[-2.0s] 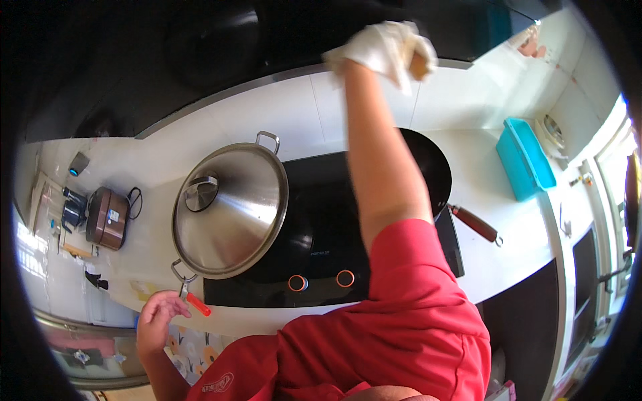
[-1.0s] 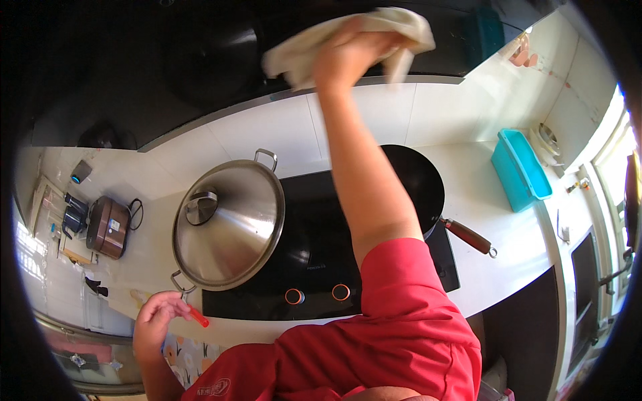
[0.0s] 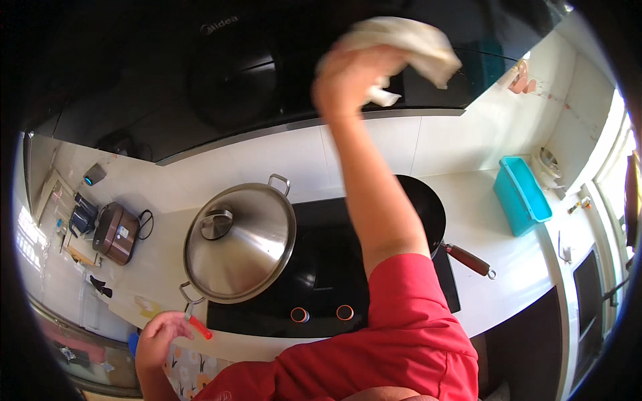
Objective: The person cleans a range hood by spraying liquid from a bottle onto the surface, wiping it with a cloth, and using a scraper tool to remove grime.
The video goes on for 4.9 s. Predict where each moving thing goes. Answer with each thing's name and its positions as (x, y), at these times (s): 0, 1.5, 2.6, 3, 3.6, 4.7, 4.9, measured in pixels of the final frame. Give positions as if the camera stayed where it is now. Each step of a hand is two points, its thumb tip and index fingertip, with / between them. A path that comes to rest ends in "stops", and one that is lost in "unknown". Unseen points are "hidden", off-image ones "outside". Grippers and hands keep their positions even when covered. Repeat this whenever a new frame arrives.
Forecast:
white stained cloth: (396, 45) (530, 7) (416, 75) (423, 85) (383, 84) (143, 174) (161, 193)
left hand: (174, 324)/(183, 314) (199, 327)/(211, 310) (211, 345)/(225, 328) (206, 332)/(220, 317) (197, 334)/(216, 322) (144, 356)/(156, 346) (150, 351)/(162, 340)

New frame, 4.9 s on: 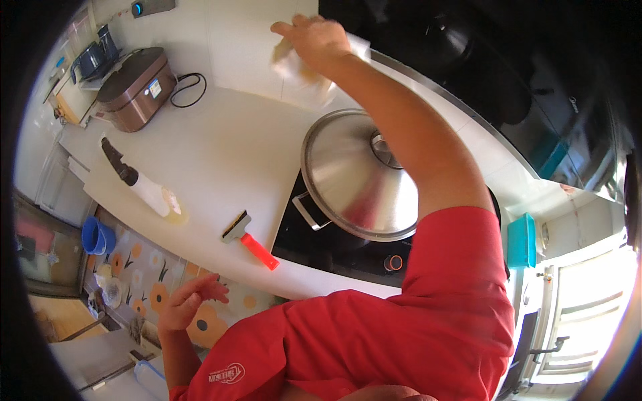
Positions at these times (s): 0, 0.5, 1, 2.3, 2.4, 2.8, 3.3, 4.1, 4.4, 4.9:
white stained cloth: (306, 70) (419, 97) (497, 155) (489, 93) (523, 127) (482, 178) (341, 293) (330, 262) (388, 289) (388, 289)
dark navy cloth: (450, 289) (450, 289) (450, 289) (450, 289) (450, 289) (450, 289) (450, 289) (450, 300) (446, 301) (507, 282)
left hand: (196, 297)/(214, 276) (257, 287)/(270, 272) (362, 285)/(364, 268) (334, 298)/(340, 276) (317, 301)/(324, 277) (263, 267)/(265, 257) (276, 265)/(292, 266) (292, 246)/(291, 222) (356, 275)/(354, 259) (476, 317)/(473, 298)
right hand: (294, 48)/(280, 34) (426, 84)/(402, 75) (508, 151)/(494, 143) (496, 89)/(502, 83) (533, 120)/(535, 117) (552, 189)/(555, 187) (355, 278)/(346, 253) (435, 279)/(445, 270) (466, 287)/(465, 288) (543, 277)/(542, 262)

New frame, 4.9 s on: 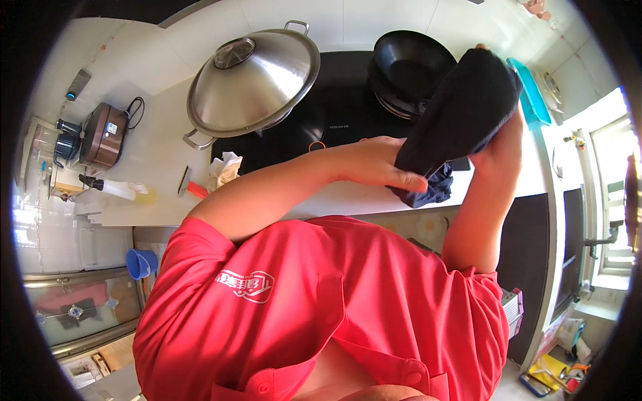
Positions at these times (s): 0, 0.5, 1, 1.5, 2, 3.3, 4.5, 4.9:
dark navy cloth: (459, 118) (421, 129) (431, 119) (442, 100) (447, 50) hidden hidden hidden
left hand: (421, 184)/(424, 160) (404, 53)/(448, 81) (412, 105)/(417, 89) (335, 29)/(340, 13) outside (331, 4)/outside (147, 173)/(152, 117) (124, 210)/(121, 171)
right hand: (510, 84)/(483, 55) (475, 115)/(457, 107) (530, 114)/(507, 91) (561, 79)/(546, 80) (575, 46)/(562, 54) unknown

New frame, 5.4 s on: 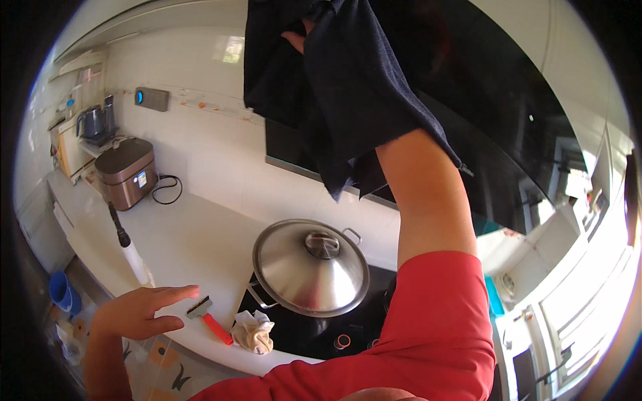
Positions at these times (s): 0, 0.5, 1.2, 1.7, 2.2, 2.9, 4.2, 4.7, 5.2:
dark navy cloth: (346, 90) (516, 167) (549, 199) (525, 176) (527, 177) (533, 179) stops
left hand: (185, 327)/(195, 289) (295, 328)/(320, 289) (411, 328)/(424, 291) (512, 152)/(515, 139) (498, 143)/(502, 134) (484, 125)/(488, 114) (517, 149)/(518, 137) (508, 129)/(514, 119) (510, 125)/(516, 117)
right hand: (285, 29)/(301, 25) (491, 106)/(500, 102) (547, 150)/(553, 154) (542, 145)/(554, 142) (540, 144)/(554, 140) (545, 145)/(560, 141) (540, 149)/(551, 142) (540, 153)/(551, 142) (541, 156)/(552, 143)

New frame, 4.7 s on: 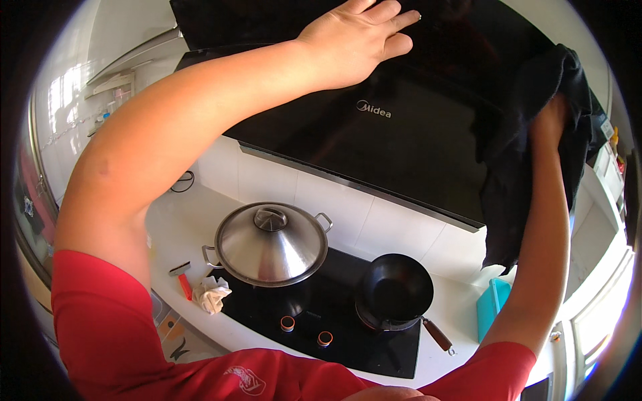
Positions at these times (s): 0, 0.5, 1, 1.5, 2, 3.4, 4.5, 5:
dark navy cloth: (532, 135) (534, 137) (531, 138) (531, 136) (534, 138) (533, 94) (240, 45) (306, 78)
left hand: (380, 45)/(394, 32) (384, 40)/(397, 28) (373, 38)/(389, 27) (367, 37)/(385, 26) (412, 27)/(410, 18) (532, 184)/(570, 176) (128, 193)/(131, 169) (149, 203)/(161, 174)
right hand: (531, 101)/(544, 83) (533, 105)/(544, 84) (532, 103)/(541, 84) (532, 102)/(542, 83) (534, 105)/(543, 86) (524, 101)/(535, 87) (207, 39)/(216, 20) (263, 41)/(270, 14)

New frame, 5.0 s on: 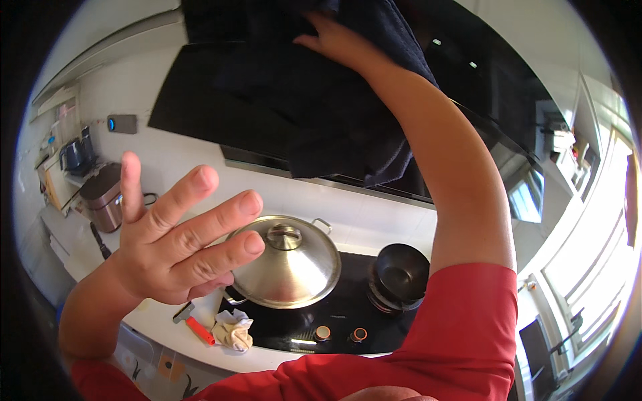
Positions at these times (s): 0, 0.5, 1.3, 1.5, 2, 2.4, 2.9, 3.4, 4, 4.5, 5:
dark navy cloth: (336, 90) (521, 143) (517, 189) (508, 176) (399, 146) (228, 141) (256, 157) (463, 206) (513, 239) (526, 212) (493, 256)
left hand: (230, 278)/(260, 235) (432, 278)/(461, 248) (448, 289)/(484, 269) (429, 284)/(465, 262) (316, 291)/(351, 261) (160, 286)/(165, 250) (190, 272)/(213, 230) (347, 272)/(381, 237) (400, 272)/(428, 241) (409, 270)/(442, 238) (357, 281)/(375, 250)
right hand: (292, 43)/(297, 11) (500, 112)/(499, 96) (533, 161)/(534, 146) (516, 152)/(516, 136) (352, 88)/(357, 73) (167, 98)/(198, 69) (218, 137)/(209, 117) (457, 200)/(464, 183) (529, 224)/(534, 208) (544, 186)/(546, 181) (512, 219)/(516, 214)

